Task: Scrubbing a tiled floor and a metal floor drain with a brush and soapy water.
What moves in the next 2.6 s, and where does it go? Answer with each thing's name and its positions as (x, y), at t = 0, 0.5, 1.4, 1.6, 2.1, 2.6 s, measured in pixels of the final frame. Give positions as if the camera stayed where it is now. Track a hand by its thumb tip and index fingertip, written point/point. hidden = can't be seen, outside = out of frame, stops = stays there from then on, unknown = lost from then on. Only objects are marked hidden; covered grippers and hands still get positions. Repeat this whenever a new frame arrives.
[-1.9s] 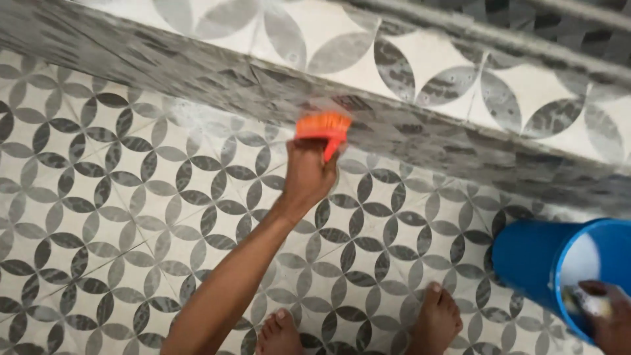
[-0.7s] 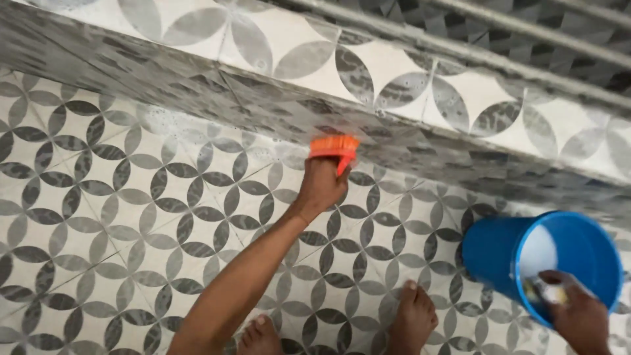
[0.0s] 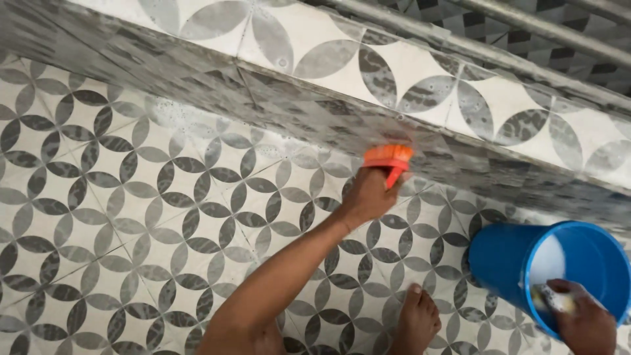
orange scrub brush: (388, 159) (295, 142) (369, 151) (355, 137) (196, 91) (359, 85)
yellow-green sponge with scouring pad: (552, 299) (553, 301) (549, 299) (551, 299) (545, 287) hidden
left hand: (406, 176)/(401, 171) (302, 161)/(308, 150) (386, 173)/(385, 167) (373, 156)/(368, 150) (212, 115)/(215, 107) (385, 117)/(394, 98)
right hand: (553, 297)/(555, 284) (550, 298)/(555, 285) (410, 290)/(414, 288) (409, 288)/(415, 282) (407, 286)/(414, 282) (415, 281)/(417, 284)

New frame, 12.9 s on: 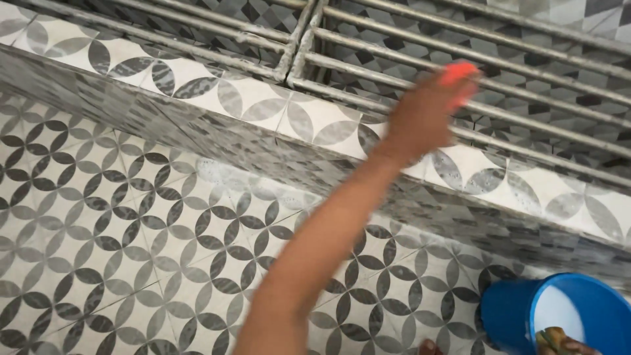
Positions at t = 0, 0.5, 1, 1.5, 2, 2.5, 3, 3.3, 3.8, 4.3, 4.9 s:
orange scrub brush: (454, 83) (321, 41) (448, 118) (325, 61) (462, 113) (306, 73) (512, 162) (464, 160) (452, 161) (421, 160) (254, 73)
yellow-green sponge with scouring pad: (552, 340) (528, 327) (534, 325) (534, 323) (535, 322) (530, 317) (542, 320) (540, 321) (530, 320) (544, 321) (545, 321)
left hand: (445, 120)/(477, 73) (324, 73)/(333, 22) (436, 148)/(471, 108) (334, 75)/(333, 46) (445, 144)/(478, 108) (296, 96)/(299, 53) (515, 181)/(528, 139) (445, 174)/(481, 140) (416, 167)/(459, 149) (409, 169)/(432, 160) (267, 90)/(263, 62)
right hand: (578, 332)/(598, 342) (528, 322)/(528, 328) (526, 325)/(541, 334) (527, 326)/(539, 334) (526, 324)/(539, 333) (523, 321)/(534, 327) (536, 326)/(545, 329) (534, 326)/(545, 330) (523, 321)/(535, 328) (538, 330)/(549, 332) (541, 327)/(551, 327)

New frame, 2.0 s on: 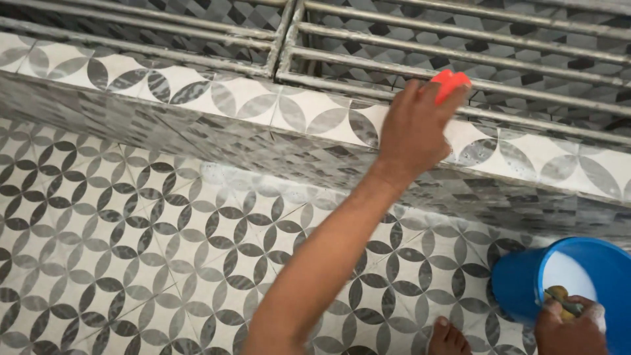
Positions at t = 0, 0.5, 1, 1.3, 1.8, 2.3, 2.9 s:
orange scrub brush: (446, 91) (272, 73) (503, 139) (451, 142) (433, 146) (400, 149) (219, 81)
yellow-green sponge with scouring pad: (563, 304) (558, 298) (571, 302) (568, 302) (557, 302) (573, 302) (578, 301)
left hand: (432, 126)/(462, 83) (266, 98)/(260, 54) (510, 159)/(518, 111) (434, 159)/(465, 118) (398, 156)/(438, 133) (390, 159)/(409, 148) (237, 96)/(225, 70)
right hand: (553, 306)/(569, 315) (550, 304)/(562, 309) (564, 308)/(575, 311) (562, 308)/(575, 312) (549, 303)/(563, 310) (567, 313)/(579, 314) (574, 307)/(585, 307)

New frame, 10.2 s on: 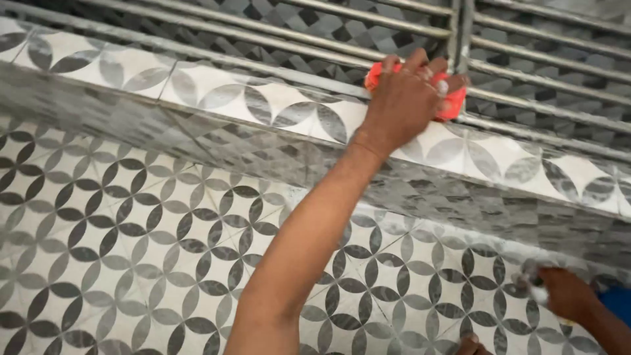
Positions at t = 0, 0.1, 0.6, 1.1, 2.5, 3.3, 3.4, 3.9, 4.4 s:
orange scrub brush: (416, 89) (395, 84) (263, 69) (446, 111) outside (433, 124) (437, 126) (555, 159) (435, 95)
yellow-green sponge with scouring pad: (534, 283) (534, 284) (538, 301) (504, 279) (436, 263) (434, 260) (435, 260) (431, 258) (430, 256)
left hand: (436, 96)/(456, 76) (408, 84)/(430, 69) (277, 91)/(257, 66) (469, 123)/(455, 111) outside (448, 143)/(417, 126) (456, 145)/(419, 129) (594, 177)/(584, 158) (469, 125)/(434, 95)
right hand: (550, 296)/(546, 279) (548, 299)/(542, 278) (550, 310)/(544, 285) (502, 283)/(507, 264) (436, 260)/(444, 255) (429, 253)/(442, 248) (426, 252)/(440, 248) (427, 253)/(437, 248) (428, 255)/(436, 251)

